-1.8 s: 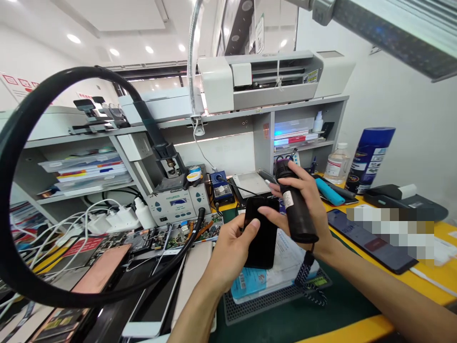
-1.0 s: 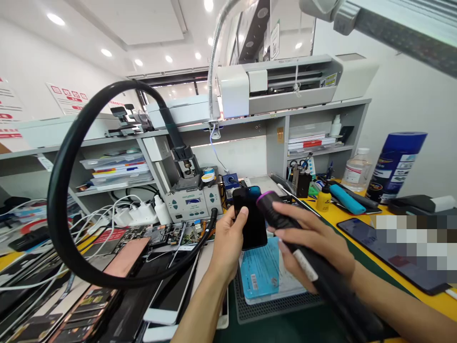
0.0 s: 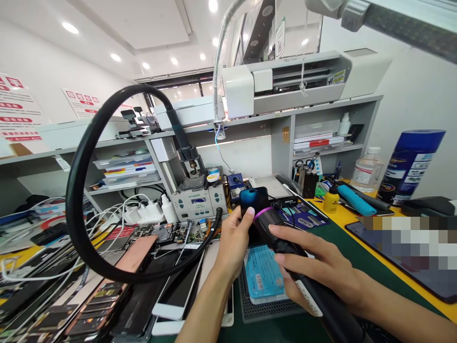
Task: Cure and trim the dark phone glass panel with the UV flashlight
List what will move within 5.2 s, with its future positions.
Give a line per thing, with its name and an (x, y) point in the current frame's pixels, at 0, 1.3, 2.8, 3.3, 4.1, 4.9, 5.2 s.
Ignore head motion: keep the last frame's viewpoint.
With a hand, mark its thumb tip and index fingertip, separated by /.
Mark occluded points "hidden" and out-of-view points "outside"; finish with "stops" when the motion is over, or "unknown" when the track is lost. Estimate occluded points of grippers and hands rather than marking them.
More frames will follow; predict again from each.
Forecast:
black UV flashlight with lanyard: (306, 272) (302, 267) (314, 263) (317, 267) (319, 274) (317, 278) (317, 279)
left hand: (253, 207)/(259, 217) (255, 209)/(263, 219) (261, 213)/(270, 214) (260, 214)/(268, 209) (251, 215)/(258, 202) (242, 212)/(251, 198) (237, 211)/(247, 197)
right hand: (290, 267)/(277, 261) (289, 263)/(277, 260) (294, 258)/(289, 251) (297, 261)/(294, 257) (300, 263)/(293, 267) (301, 272)/(295, 275) (304, 273)/(295, 278)

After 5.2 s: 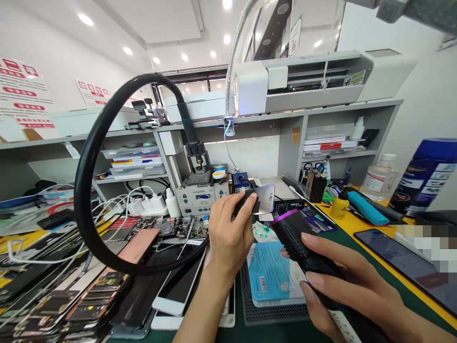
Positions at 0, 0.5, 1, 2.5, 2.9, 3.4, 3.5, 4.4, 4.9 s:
dark phone glass panel: (260, 200) (258, 201) (261, 209) (272, 226) (273, 224) (272, 220) (273, 222) (274, 228) (265, 221)
black UV flashlight with lanyard: (331, 287) (339, 277) hidden (364, 197) (356, 197) (359, 202) (359, 200) (344, 204) (354, 207)
left hand: (244, 210)/(256, 196) (245, 210)/(254, 195) (253, 216)/(261, 207) (267, 228)/(271, 222) (268, 228)/(271, 228) (263, 227)/(267, 233) (265, 228)/(267, 236) (271, 231)/(264, 243) (263, 219)/(257, 232)
right hand: (315, 279)/(307, 284) (318, 273)/(316, 266) unknown

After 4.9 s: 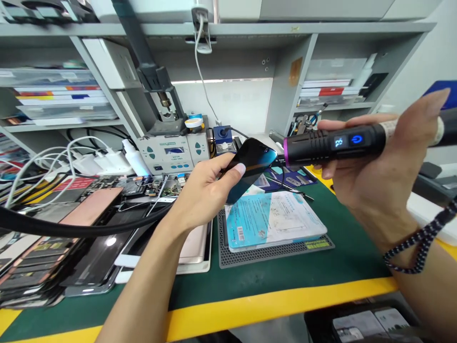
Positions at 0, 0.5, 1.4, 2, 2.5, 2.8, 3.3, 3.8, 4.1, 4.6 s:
dark phone glass panel: (248, 169) (244, 165) (255, 189) (260, 176) (269, 179) (270, 179) (265, 175) (260, 173) (257, 170) (209, 156)
black UV flashlight with lanyard: (375, 138) (387, 147) (376, 135) (314, 48) (290, 44) (288, 44) (289, 50) (291, 52) (295, 41) (337, 173)
left hand: (245, 166)/(237, 182) (242, 158)/(238, 173) (256, 179)/(245, 197) (259, 164)/(256, 183) (268, 165)/(277, 168) (268, 166)/(280, 166) (262, 163)/(272, 157) (258, 159)/(265, 159) (253, 154)/(260, 152) (204, 143)/(204, 139)
right hand: (439, 78)/(349, 131) outside/(356, 134) (400, 83)/(347, 131) outside/(298, 45) outside/(279, 47) outside/(275, 45) outside/(273, 48) outside/(265, 50) outside/(288, 42) (267, 172)/(273, 139)

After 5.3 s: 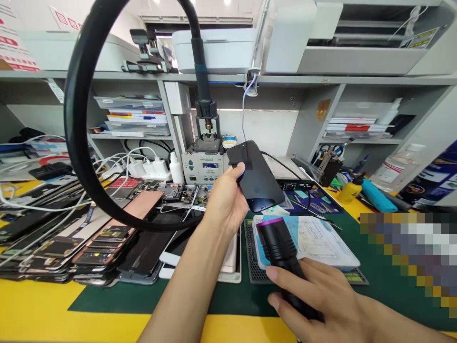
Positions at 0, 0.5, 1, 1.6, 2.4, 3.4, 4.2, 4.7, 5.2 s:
dark phone glass panel: (255, 177) (260, 178) (260, 176) (257, 175) (254, 168) (263, 173) (268, 175) (285, 183) (297, 194)
black UV flashlight with lanyard: (293, 276) (291, 274) (293, 271) (301, 267) (300, 274) (297, 268) (373, 262) (361, 188) (346, 201)
left hand: (245, 163)/(248, 156) (250, 165)/(250, 155) (251, 164)/(248, 154) (248, 161)/(250, 152) (247, 155)/(252, 154) (252, 159)/(256, 154) (269, 166)/(270, 164) (283, 168)/(288, 163) (300, 178)/(305, 176)
right hand: (283, 287)/(274, 286) (283, 286)/(275, 301) (287, 284)/(280, 300) (293, 278)/(280, 268) (294, 287)/(282, 277) (288, 277)/(278, 285) (336, 251)/(349, 245) (330, 163)/(335, 190) (308, 185)/(319, 193)

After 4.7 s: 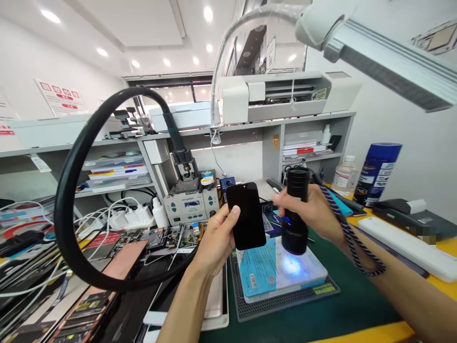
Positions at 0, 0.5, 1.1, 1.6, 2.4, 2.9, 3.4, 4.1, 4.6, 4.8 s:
dark phone glass panel: (247, 216) (258, 224) (256, 242) (254, 246) (253, 249) (253, 247) stops
black UV flashlight with lanyard: (296, 212) (292, 222) (289, 231) (286, 235) (237, 155) (235, 167) (244, 166) (249, 161) (255, 159) (255, 159)
left hand: (242, 205)/(248, 198) (253, 212)/(262, 207) (254, 217)/(261, 205) (254, 221)/(263, 214) (254, 225)/(254, 234) (255, 224)/(256, 233) (259, 225)/(258, 234) (257, 224)/(259, 231) (254, 223)/(259, 216) (254, 222)/(258, 215)
right hand: (272, 196)/(283, 215) (264, 215)/(276, 218) (263, 230)/(274, 232) (260, 235)/(272, 235) (199, 125)/(221, 143) (200, 142)/(219, 159) (214, 139)/(228, 159) (220, 137)/(236, 158) (225, 136)/(240, 154) (227, 138)/(240, 155)

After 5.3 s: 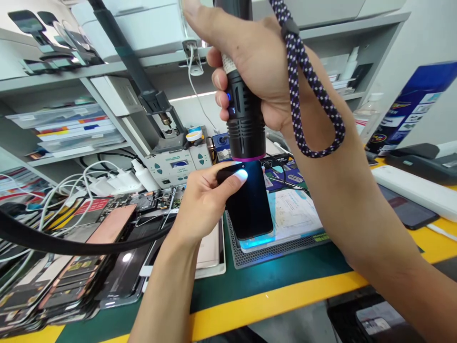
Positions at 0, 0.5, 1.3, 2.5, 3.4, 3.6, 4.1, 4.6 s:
black UV flashlight with lanyard: (241, 69) (232, 77) hidden (230, 82) (242, 43) (247, 28) (234, 69) (236, 69)
left hand: (248, 175)/(252, 169) (252, 178)/(254, 178) (255, 178)/(250, 192) (256, 176)/(253, 183) (243, 168)/(240, 170) (245, 170)/(244, 171) (249, 175)/(253, 175) (249, 173)/(254, 172)
right hand: outside/(211, 62) (173, 13)/(202, 62) unknown

